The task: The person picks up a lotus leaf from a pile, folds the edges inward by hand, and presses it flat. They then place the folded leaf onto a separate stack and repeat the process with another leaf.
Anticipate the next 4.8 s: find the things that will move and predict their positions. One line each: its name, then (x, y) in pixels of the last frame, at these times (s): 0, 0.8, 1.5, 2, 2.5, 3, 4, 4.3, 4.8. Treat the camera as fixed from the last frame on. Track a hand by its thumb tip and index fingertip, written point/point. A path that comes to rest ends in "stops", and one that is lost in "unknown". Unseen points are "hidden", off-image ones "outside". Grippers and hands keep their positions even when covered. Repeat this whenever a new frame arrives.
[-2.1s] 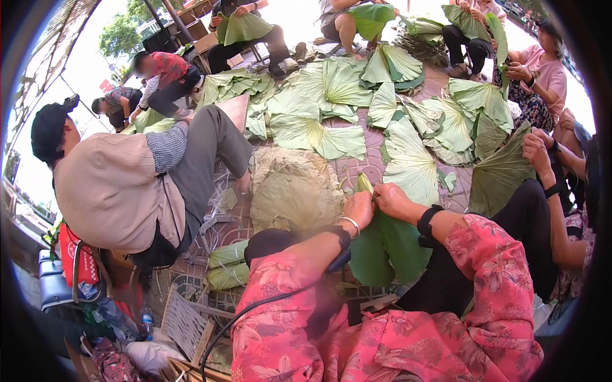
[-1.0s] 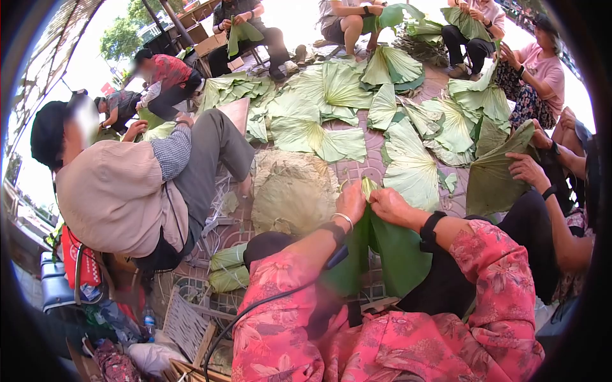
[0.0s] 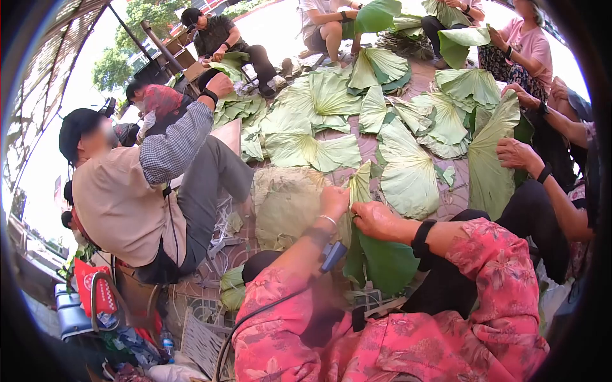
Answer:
large green lotus leaf: (373, 246) (345, 196) (357, 185) (372, 175) (410, 209) (397, 214) (394, 213) (406, 219) (405, 218)
left hand: (350, 189)/(346, 199) (323, 180)/(329, 172) (298, 172)/(303, 170) (315, 163)/(309, 162) (408, 182)/(395, 167) (385, 175)/(386, 165) (368, 168)/(372, 162) (377, 169)/(375, 172) (383, 169)/(378, 172)
right hand: (360, 219)/(360, 215) (377, 169)/(378, 162) (430, 140)/(429, 143) (435, 136)/(433, 139) (401, 150)/(400, 155) (391, 149)/(384, 163) (383, 165)/(377, 156) (391, 169)/(388, 161) (389, 170)/(388, 166)

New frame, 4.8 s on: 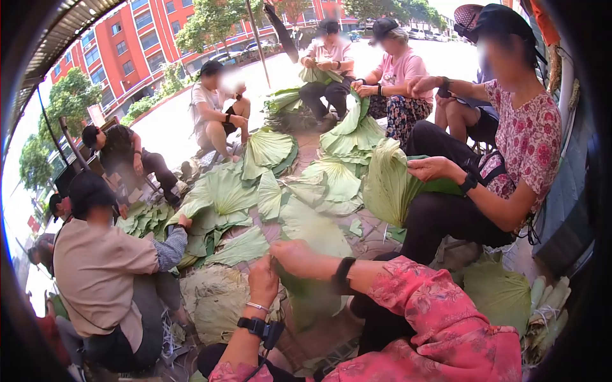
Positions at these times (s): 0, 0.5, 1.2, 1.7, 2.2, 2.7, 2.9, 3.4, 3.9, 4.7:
large green lotus leaf: (311, 291) (303, 298) (304, 296) (302, 296) (301, 294) (297, 293) (297, 297) (287, 294) (283, 291) (283, 285)
left hand: (275, 259)/(273, 262) (278, 267)/(276, 270) (278, 268)/(278, 272) (275, 264)/(274, 268) (269, 265)/(270, 266) (269, 265)/(268, 262) (274, 269)/(271, 264) (262, 260)/(260, 258) (254, 257)/(252, 255) (250, 249)/(245, 244)
right hand: (280, 258)/(279, 255) (278, 263)/(280, 263) (277, 262)/(281, 262) (281, 260)/(277, 258) (282, 264)/(282, 260) (282, 257)/(273, 256) (277, 264)/(272, 260) (267, 255)/(256, 246) (261, 251)/(262, 251) (266, 243)/(262, 241)

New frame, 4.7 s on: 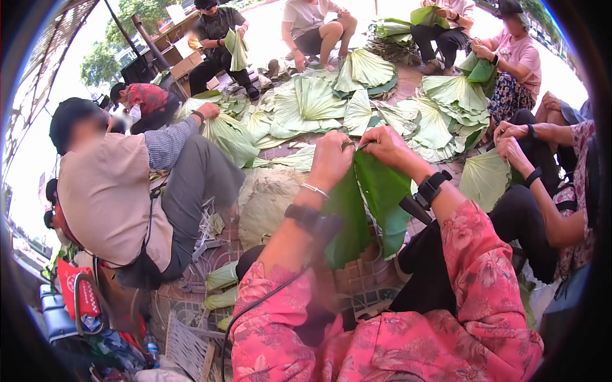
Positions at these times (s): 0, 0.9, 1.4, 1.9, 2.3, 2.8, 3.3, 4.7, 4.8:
large green lotus leaf: (368, 201) (369, 211) (366, 208) (364, 214) (361, 218) (364, 217) (365, 218) (371, 216) (371, 217)
left hand: (352, 148)/(347, 141) (353, 169)/(349, 168) (398, 216)/(400, 224) (371, 227)/(370, 219) (373, 226)/(372, 222) (365, 226)/(366, 221) (378, 223)/(377, 223) (383, 223)/(383, 228) (384, 224)/(385, 228)
right hand: (367, 149)/(362, 146) (362, 165)/(359, 160) (377, 184)/(376, 178) (391, 221)/(393, 216) (389, 223)/(389, 221) (386, 233)/(388, 234) (389, 234)/(393, 232) stops

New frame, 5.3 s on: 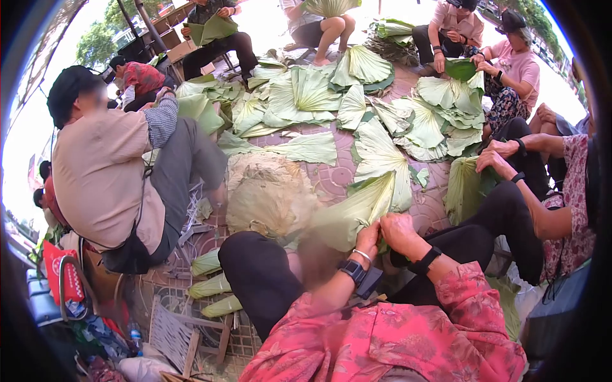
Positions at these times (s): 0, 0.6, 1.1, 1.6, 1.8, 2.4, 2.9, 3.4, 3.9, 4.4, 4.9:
left hand: (379, 218)/(381, 222) (370, 215)/(372, 221) (365, 212)/(366, 213) (370, 213)/(372, 213) (369, 213)/(371, 212) (371, 216)/(373, 216) (372, 218)/(375, 217) (374, 217)/(376, 219) (375, 218)/(378, 218) (378, 223)/(380, 224) (376, 224)/(378, 226)
right hand: (383, 227)/(386, 226) (380, 218)/(377, 223) (371, 226)/(377, 212) (380, 215)/(382, 213) (380, 214)/(381, 210) (382, 213)/(382, 205) (383, 209)/(384, 203) (387, 204)/(385, 201) (387, 200)/(386, 194) stops

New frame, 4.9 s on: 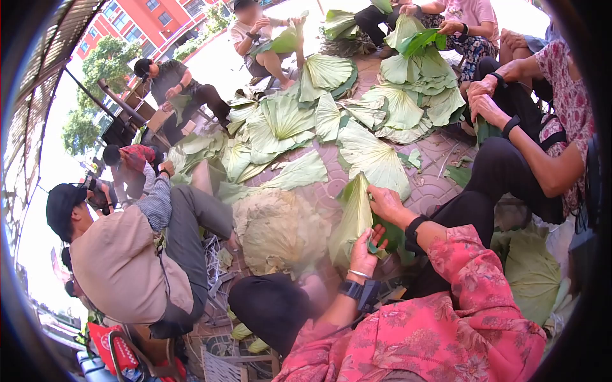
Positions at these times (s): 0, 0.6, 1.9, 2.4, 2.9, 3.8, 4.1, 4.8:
large green lotus leaf: (356, 220) (358, 221) (360, 216) (329, 222) (340, 214) (335, 207) (327, 216) (321, 225)
left hand: (369, 229)/(371, 230) (370, 232)/(373, 232) (368, 235)/(375, 233) (390, 241)/(373, 208) (317, 179)/(300, 156) (308, 171)/(309, 162) (307, 172)/(301, 171) (301, 176)/(300, 166)
right hand: (373, 199)/(371, 192) (374, 192)/(371, 186) (371, 183)/(367, 176) (344, 172)/(343, 168) (330, 161)/(322, 152) (321, 169)/(313, 160) (314, 179)/(313, 168) (311, 169)/(308, 167)

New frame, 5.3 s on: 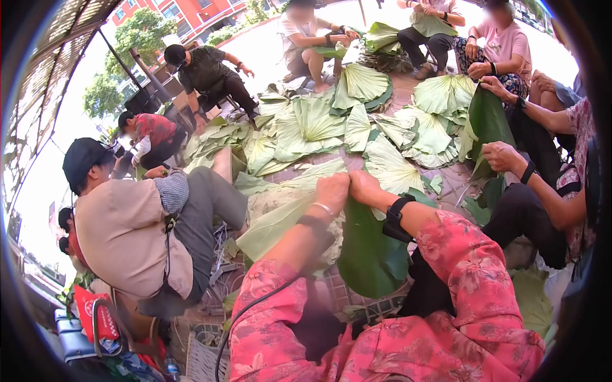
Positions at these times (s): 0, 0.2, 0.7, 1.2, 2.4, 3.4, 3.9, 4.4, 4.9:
large green lotus leaf: (361, 241) (365, 246) (377, 254) (379, 249) (376, 210) (372, 208) (376, 217) (359, 199) (450, 215)
left hand: (344, 183)/(343, 184) (345, 192)/(344, 192) (349, 202)/(349, 202) (351, 207)/(355, 200) (341, 177)/(337, 173) (358, 170)/(362, 176) (362, 186)/(357, 175) (351, 158)/(353, 156) (356, 170)/(355, 163)
right hand: (350, 184)/(352, 186) (352, 190)/(355, 192) (358, 202)/(359, 201) (359, 206)/(353, 201) (377, 185)/(376, 180) (363, 184)/(363, 173) (354, 178)/(364, 165) (359, 170)/(353, 151) (463, 205)/(448, 189)

